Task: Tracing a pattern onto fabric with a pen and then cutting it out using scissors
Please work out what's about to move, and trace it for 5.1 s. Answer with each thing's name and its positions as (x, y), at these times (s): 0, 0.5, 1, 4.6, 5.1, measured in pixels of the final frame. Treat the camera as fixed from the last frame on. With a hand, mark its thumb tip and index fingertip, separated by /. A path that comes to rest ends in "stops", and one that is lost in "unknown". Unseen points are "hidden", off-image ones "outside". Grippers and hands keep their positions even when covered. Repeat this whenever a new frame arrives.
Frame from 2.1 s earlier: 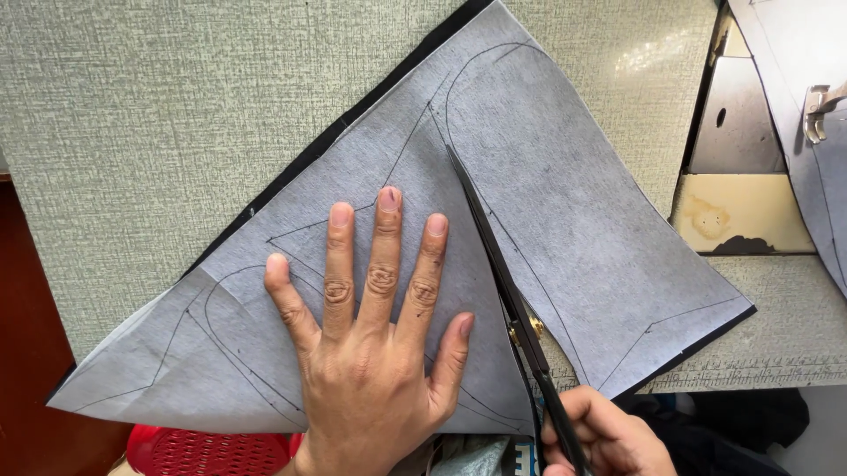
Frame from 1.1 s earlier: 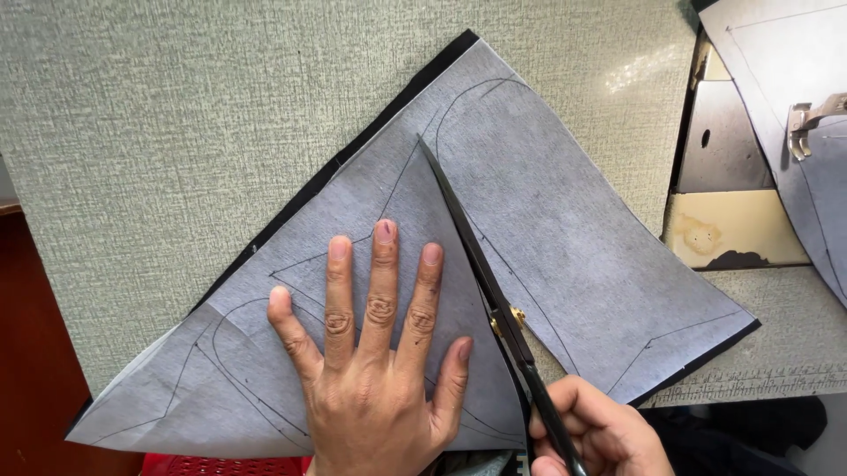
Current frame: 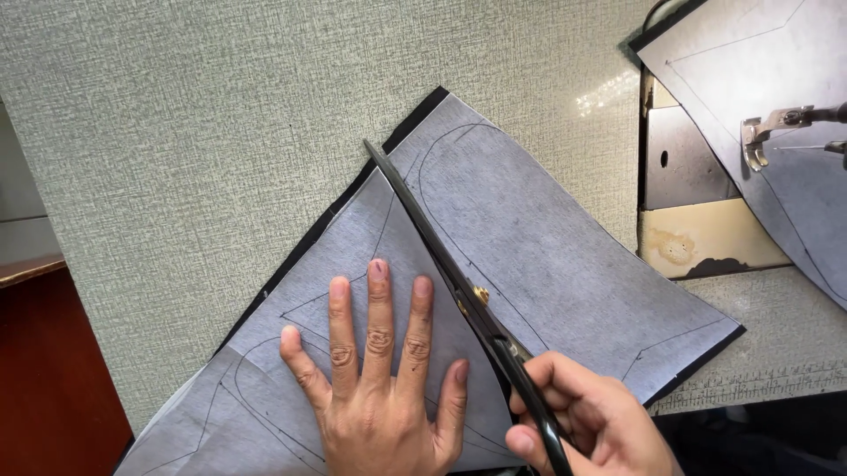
black tailor scissors with brass pivot: (472, 301) (574, 275) (742, 204) hidden hidden
large grey fabric sheet with traced patterns: (351, 337) (290, 383) (303, 395) (391, 295) (378, 292)
narrow grey fabric piece with black backing: (556, 258) (606, 200) (720, 172) (733, 208) (733, 208)
left hand: (465, 361)/(424, 283) (393, 348)/(327, 275) (423, 318)/(383, 231) (471, 336)/(441, 265) (483, 341)/(456, 266)
right hand: (504, 438)/(520, 414) (657, 386)/(648, 338) (788, 329)/(801, 288) unknown

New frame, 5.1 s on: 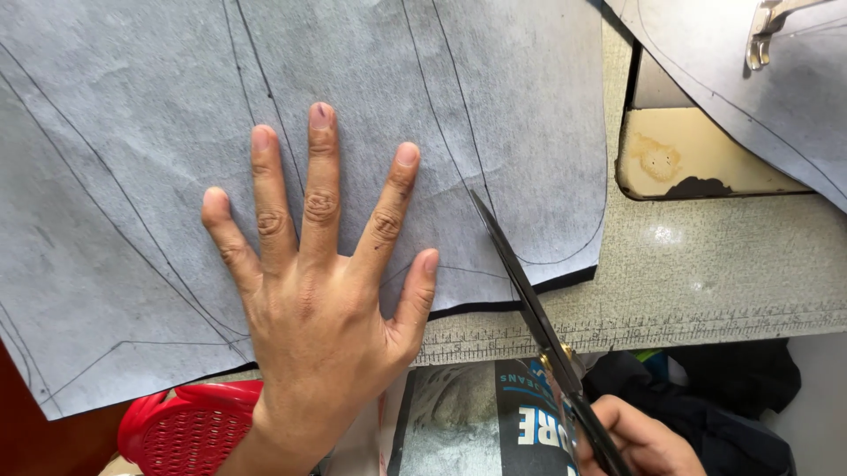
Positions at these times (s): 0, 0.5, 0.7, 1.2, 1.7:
large grey fabric sheet with traced patterns: (311, 172) (313, 174) (311, 179) (297, 212) (294, 233)
left hand: (436, 246)/(410, 149) (438, 247)/(411, 153) (439, 258)/(418, 166) (414, 271)/(370, 177) (396, 218)/(349, 112)

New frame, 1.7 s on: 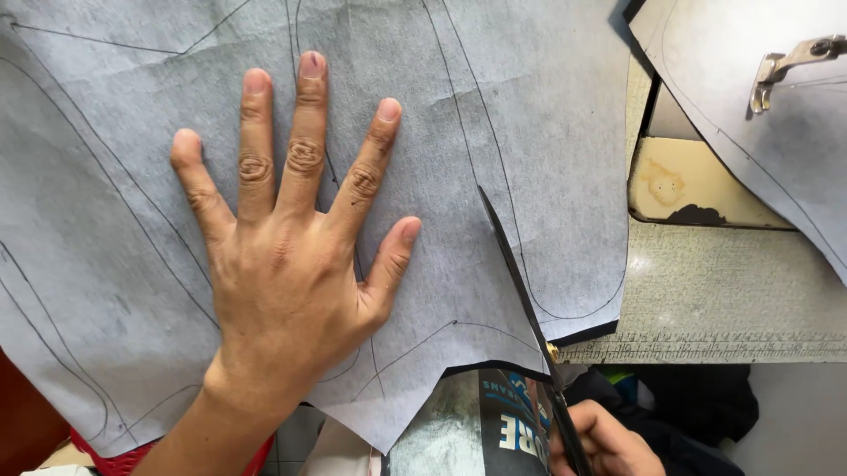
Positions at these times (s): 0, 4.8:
large grey fabric sheet with traced patterns: (324, 218) (342, 176)
left hand: (424, 214)/(393, 106) (452, 166)/(386, 19)

